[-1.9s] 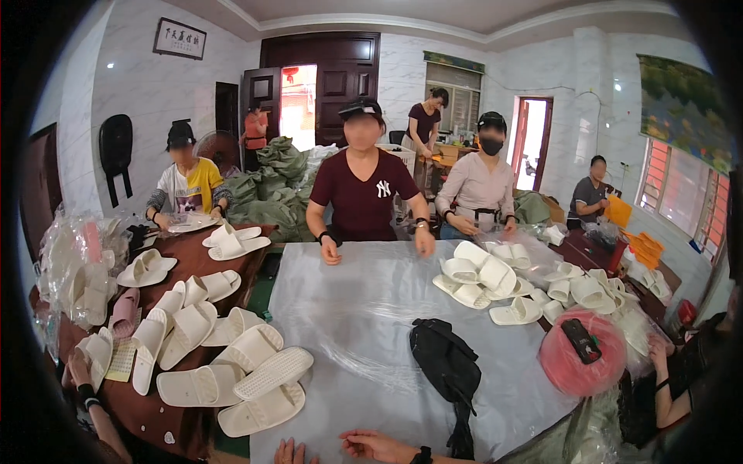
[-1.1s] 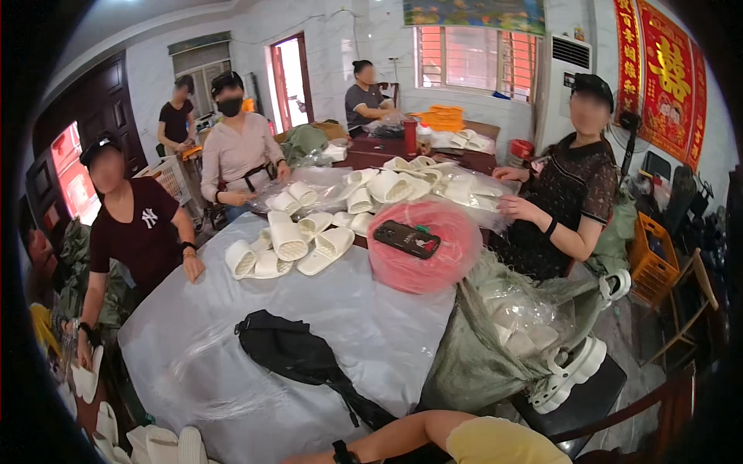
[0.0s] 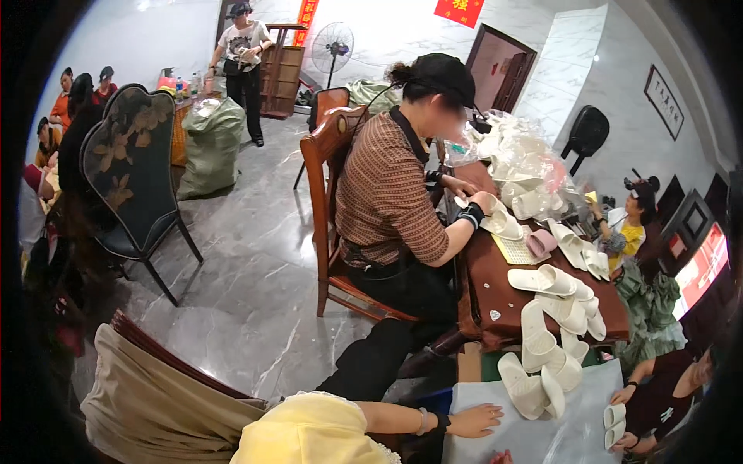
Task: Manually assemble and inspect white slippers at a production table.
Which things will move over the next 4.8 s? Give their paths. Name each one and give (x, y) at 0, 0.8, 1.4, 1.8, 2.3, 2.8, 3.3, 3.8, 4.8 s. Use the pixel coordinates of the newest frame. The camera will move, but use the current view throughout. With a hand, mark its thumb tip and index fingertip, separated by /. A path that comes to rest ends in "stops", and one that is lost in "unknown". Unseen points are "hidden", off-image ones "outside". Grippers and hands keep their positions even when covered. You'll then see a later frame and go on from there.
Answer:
white slide slipper: (553, 392) (553, 392) (553, 392) (553, 392) (553, 392) (553, 392) (591, 399) (590, 396) (521, 394)
white slide slipper: (521, 386) (521, 386) (521, 386) (521, 386) (521, 386) (521, 386) (521, 386) (524, 394) (497, 431)
left hand: (491, 433)/(498, 424) (491, 432)/(498, 423) (491, 432)/(500, 422) (488, 434)/(497, 425) (483, 430)/(493, 422) (475, 430)/(490, 423) (478, 426)/(492, 420) (491, 390)/(512, 373) (458, 437)/(470, 432)
right hand: (506, 460)/(505, 453) (508, 458)/(506, 452) (509, 457)/(507, 452) (508, 457)/(507, 454) outside/(497, 460) (532, 411)/(555, 409) (582, 402)/(577, 407) (583, 406)/(577, 416) (537, 397)/(547, 385)

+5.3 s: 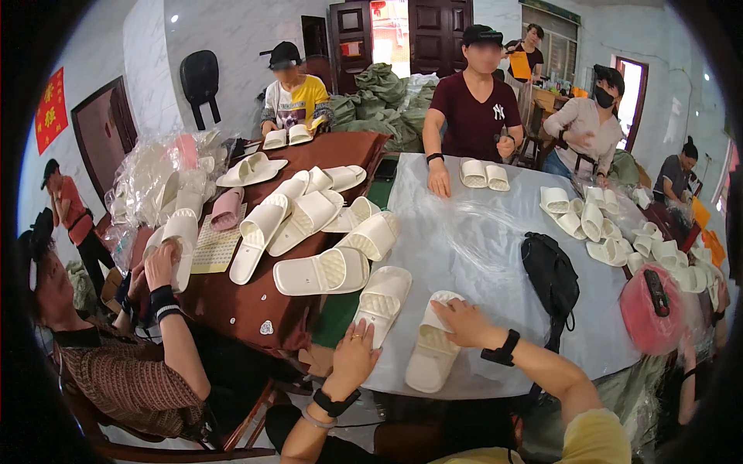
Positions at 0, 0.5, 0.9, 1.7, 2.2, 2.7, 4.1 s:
white slide slipper: (381, 305) (414, 337) (412, 336) (412, 334) (418, 343) stops
white slide slipper: (435, 342) (463, 352) (456, 354) stops
left hand: (380, 353)/(370, 326) (415, 393)/(407, 365) (428, 384)/(419, 355) (427, 384)/(423, 358) (427, 383)/(421, 361) (428, 383)/(422, 361) (429, 396)/(425, 377)
right hand: (449, 334)/(436, 304) (472, 340)/(452, 315) (453, 346)/(449, 315) (452, 346)/(449, 316) (454, 345)/(449, 316) (454, 346)/(449, 315) (461, 348)/(456, 318)

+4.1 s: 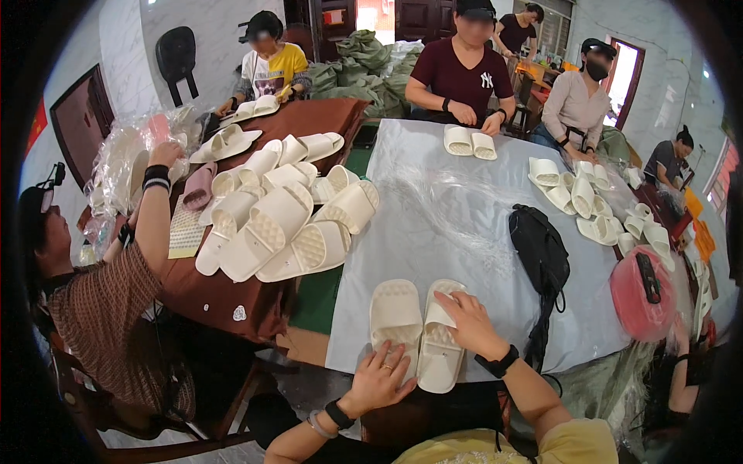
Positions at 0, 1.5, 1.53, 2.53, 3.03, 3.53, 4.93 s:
left hand: (412, 379)/(407, 359) (385, 347)/(376, 320) (385, 346)/(376, 320) unknown
right hand: (445, 327)/(439, 295) (431, 336)/(423, 304) (431, 336)/(423, 304) (432, 334)/(424, 304) (435, 332)/(422, 304) (435, 333)/(423, 304) (430, 337)/(423, 304)

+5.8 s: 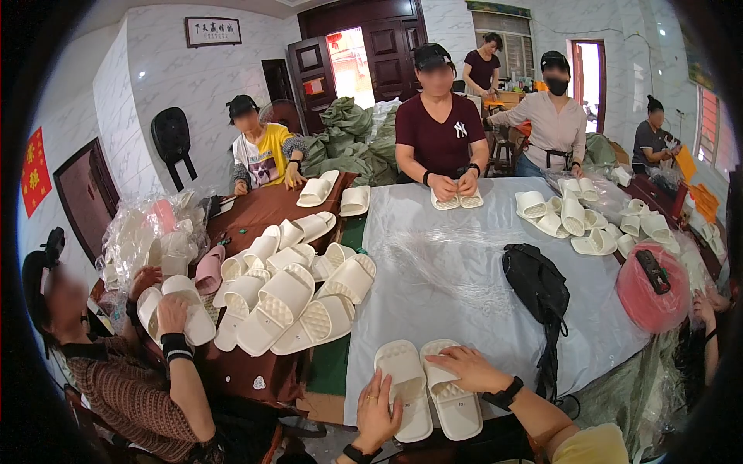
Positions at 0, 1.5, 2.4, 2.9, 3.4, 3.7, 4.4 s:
thin clear plastic tie: hidden hidden hidden (423, 308) (435, 348) (452, 420) (467, 417)
right hand: (445, 382)/(429, 356) (441, 386)/(429, 358) (444, 387)/(434, 358) (426, 311)/(433, 308) (437, 348)/(440, 344) (468, 428)/(469, 425) (531, 369)/(528, 373)

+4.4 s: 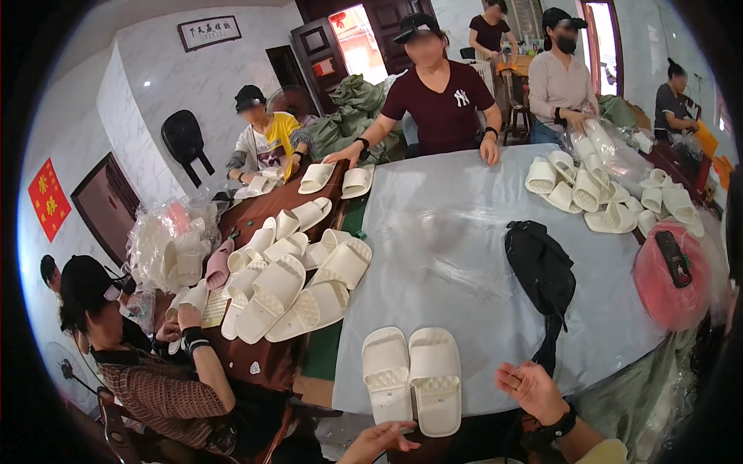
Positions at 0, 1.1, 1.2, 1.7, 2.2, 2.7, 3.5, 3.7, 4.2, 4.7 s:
thin clear plastic tie: (447, 413) (444, 435) (444, 435) (444, 438) (431, 439) (401, 448) (428, 453) (419, 449) (391, 439) (416, 447)
left hand: (397, 428)/(413, 429) (450, 453)/(460, 454) (448, 452)/(459, 454) (450, 454)/(456, 451) (426, 444)/(429, 436) (351, 435)/(353, 433) (433, 456)/(435, 447) (419, 449)/(421, 444) (358, 432)/(365, 434) (409, 445)/(410, 444)
right hand: (523, 367)/(517, 372) (444, 437)/(441, 430) (445, 436)/(442, 428) (443, 441)/(442, 427) (434, 456)/(436, 438) (435, 459)/(433, 455) (426, 460)/(426, 463) (425, 463)/outside (428, 448)/(422, 450) (426, 453)/(422, 461)

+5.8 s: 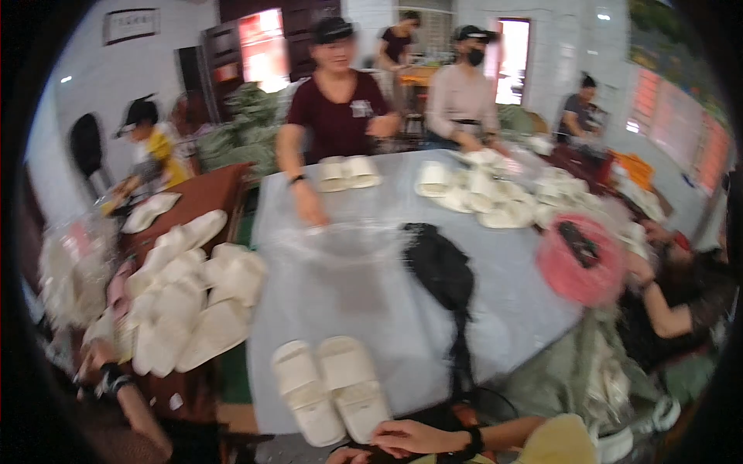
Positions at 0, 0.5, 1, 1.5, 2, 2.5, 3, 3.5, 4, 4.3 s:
left hand: (364, 456)/(367, 453) (366, 462)/(365, 461) outside outside outside outside outside stops
right hand: (381, 439)/(383, 448) (395, 451)/(392, 451) outside outside outside outside (408, 290)/(398, 295) (564, 220)/(562, 215) (599, 227)/(600, 223) (589, 225)/(589, 220)

